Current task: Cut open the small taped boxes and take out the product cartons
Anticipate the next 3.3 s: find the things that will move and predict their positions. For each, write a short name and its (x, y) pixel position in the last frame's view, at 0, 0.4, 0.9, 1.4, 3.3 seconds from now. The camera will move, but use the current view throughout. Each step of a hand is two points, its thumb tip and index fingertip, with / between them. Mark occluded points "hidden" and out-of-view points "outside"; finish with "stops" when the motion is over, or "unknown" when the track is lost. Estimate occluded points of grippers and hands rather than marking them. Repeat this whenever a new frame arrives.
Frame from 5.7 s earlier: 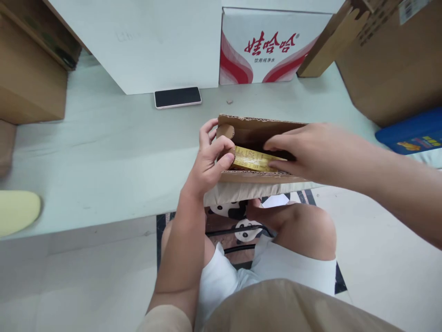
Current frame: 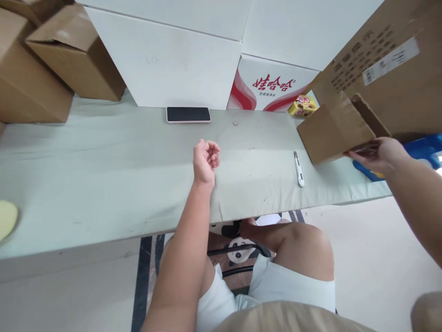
small brown cardboard box: (340, 127) (325, 104) (305, 114) stops
small brown cardboard box: (28, 76) (28, 76) (28, 76) (28, 76) (243, 163)
left hand: (202, 138)/(216, 151) (202, 135)/(218, 150) (182, 138)/(199, 154) (110, 153)/(134, 165) (224, 171)/(219, 148)
right hand: (367, 141)/(356, 137) (344, 110)/(330, 113) (262, 118)/(262, 118) (14, 114)/outside (286, 179)/(287, 159)

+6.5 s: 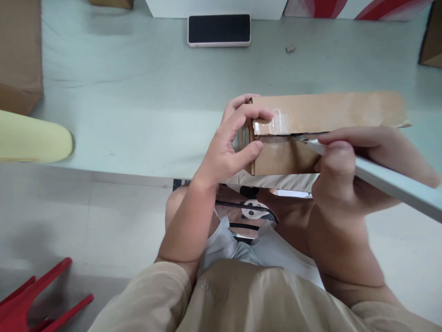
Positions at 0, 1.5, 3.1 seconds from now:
small brown cardboard box: (326, 129) (311, 130) (363, 163)
left hand: (270, 150)/(274, 121) (258, 129)/(263, 136) (291, 183)/(272, 154)
right hand: (331, 144)/(311, 147) (374, 124)/(371, 117) unknown

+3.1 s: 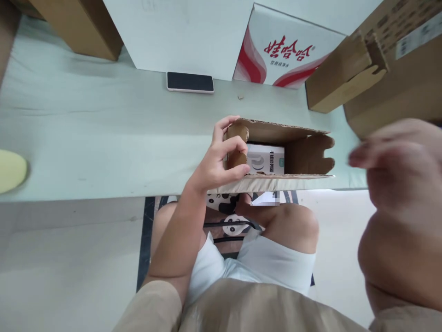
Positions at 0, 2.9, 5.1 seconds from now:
small brown cardboard box: (280, 155) (241, 89) (241, 89)
teal and white product carton: (265, 160) (417, 209) (336, 133)
left hand: (251, 174)/(239, 160) (261, 177)/(270, 152) (264, 173)/(251, 174)
right hand: (370, 140)/(352, 164) outside/(432, 170) (330, 146)/(344, 139)

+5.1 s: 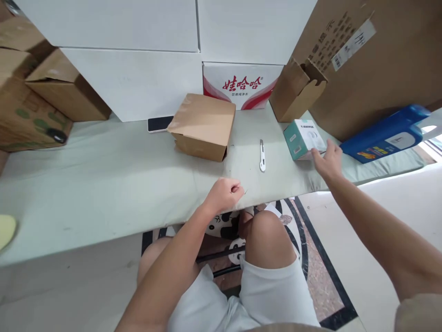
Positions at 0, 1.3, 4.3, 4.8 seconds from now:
small brown cardboard box: (203, 126) (203, 126) (308, 104) (284, 98)
teal and white product carton: (305, 139) (280, 100) (277, 94) hidden
left hand: (241, 190)/(228, 194) (235, 182)/(221, 183) (220, 165)/(209, 167) (215, 166)/(205, 168)
right hand: (305, 152)/(318, 142) (254, 110)/(254, 101) (311, 131)/(320, 124) unknown

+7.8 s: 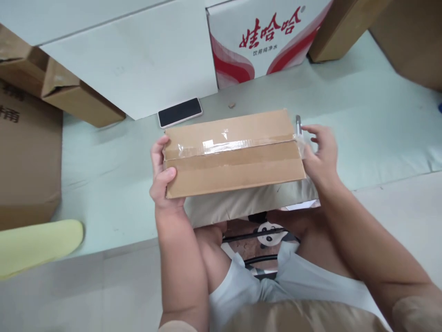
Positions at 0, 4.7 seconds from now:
taped cardboard box with green print: (233, 154) (272, 153)
left hand: (174, 171)/(166, 140) (207, 195)/(205, 161)

